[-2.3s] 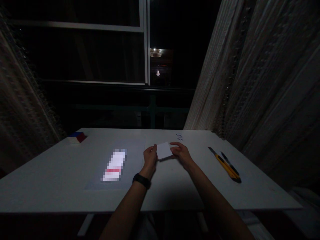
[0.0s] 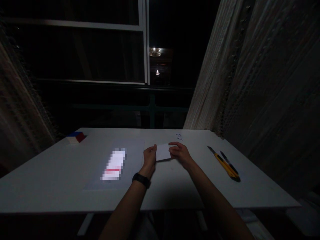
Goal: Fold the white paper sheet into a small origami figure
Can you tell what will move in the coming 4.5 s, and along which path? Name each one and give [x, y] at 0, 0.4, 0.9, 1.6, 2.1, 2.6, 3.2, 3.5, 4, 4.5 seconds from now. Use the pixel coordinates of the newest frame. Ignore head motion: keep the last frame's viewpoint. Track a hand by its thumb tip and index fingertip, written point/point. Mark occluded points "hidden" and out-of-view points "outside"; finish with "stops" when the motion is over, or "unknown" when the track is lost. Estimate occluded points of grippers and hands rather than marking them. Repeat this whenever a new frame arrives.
folded white paper: [163, 152] [163, 152] [163, 152] [163, 152] [163, 153] [163, 153] [164, 154] [163, 154] [164, 154] [169, 150]

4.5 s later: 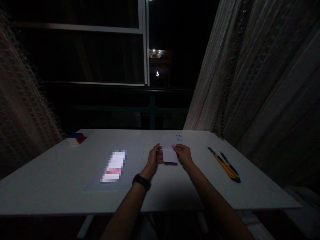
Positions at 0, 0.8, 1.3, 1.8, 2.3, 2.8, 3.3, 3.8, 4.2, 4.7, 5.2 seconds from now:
folded white paper: [170, 151] [164, 147] [165, 147] [168, 149] [166, 148] [169, 152] [165, 150] [167, 156] [167, 162] stops
left hand: [160, 144]/[164, 149] [163, 147]/[163, 151] [164, 148]/[163, 152] [167, 149]/[166, 148] [167, 150]/[166, 154] [171, 155]/[169, 157] [161, 147]/[159, 142] [164, 152]/[164, 148] [167, 152]/[166, 151] [165, 150]/[163, 151] [165, 150]/[164, 151]
right hand: [172, 146]/[174, 148] [167, 161]/[165, 156] [167, 160]/[164, 158] [169, 152]/[169, 152] [170, 147]/[170, 151] [173, 146]/[173, 144] [172, 148]/[169, 143] [171, 148]/[168, 144] [169, 150]/[166, 149] stops

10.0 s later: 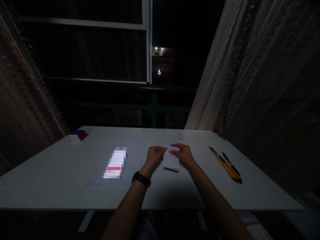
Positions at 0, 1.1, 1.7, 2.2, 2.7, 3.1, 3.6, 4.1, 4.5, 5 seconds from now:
left hand: [168, 148]/[166, 152] [168, 152]/[165, 151] [168, 154]/[163, 152] [168, 154]/[164, 152] [168, 153]/[164, 152] [169, 154]/[166, 153] stops

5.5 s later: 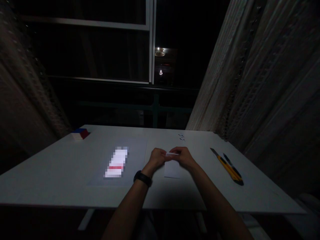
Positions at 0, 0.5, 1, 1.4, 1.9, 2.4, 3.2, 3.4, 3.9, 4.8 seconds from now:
left hand: [173, 158]/[166, 160] [172, 159]/[169, 159] [175, 161]/[172, 159] [176, 160]/[172, 158] [175, 157]/[170, 155] [174, 155]/[169, 154] [171, 150]/[167, 155] [171, 150]/[169, 151] [170, 149]/[167, 151] [169, 148]/[167, 154]
right hand: [169, 157]/[170, 154] [168, 157]/[168, 154] [168, 155]/[170, 156] [170, 154]/[171, 155] [172, 152]/[174, 154] [173, 150]/[175, 154] stops

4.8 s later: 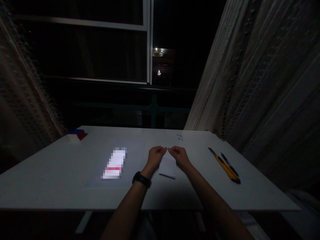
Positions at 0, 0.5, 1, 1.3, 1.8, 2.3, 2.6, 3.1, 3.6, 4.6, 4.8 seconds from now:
left hand: [167, 148]/[165, 154] [169, 149]/[167, 152] [167, 148]/[166, 149] [166, 148]/[166, 146] [166, 149]/[166, 147] [168, 151]/[168, 152] [170, 153]/[168, 155] [172, 156]/[169, 157] [167, 150]/[166, 152] stops

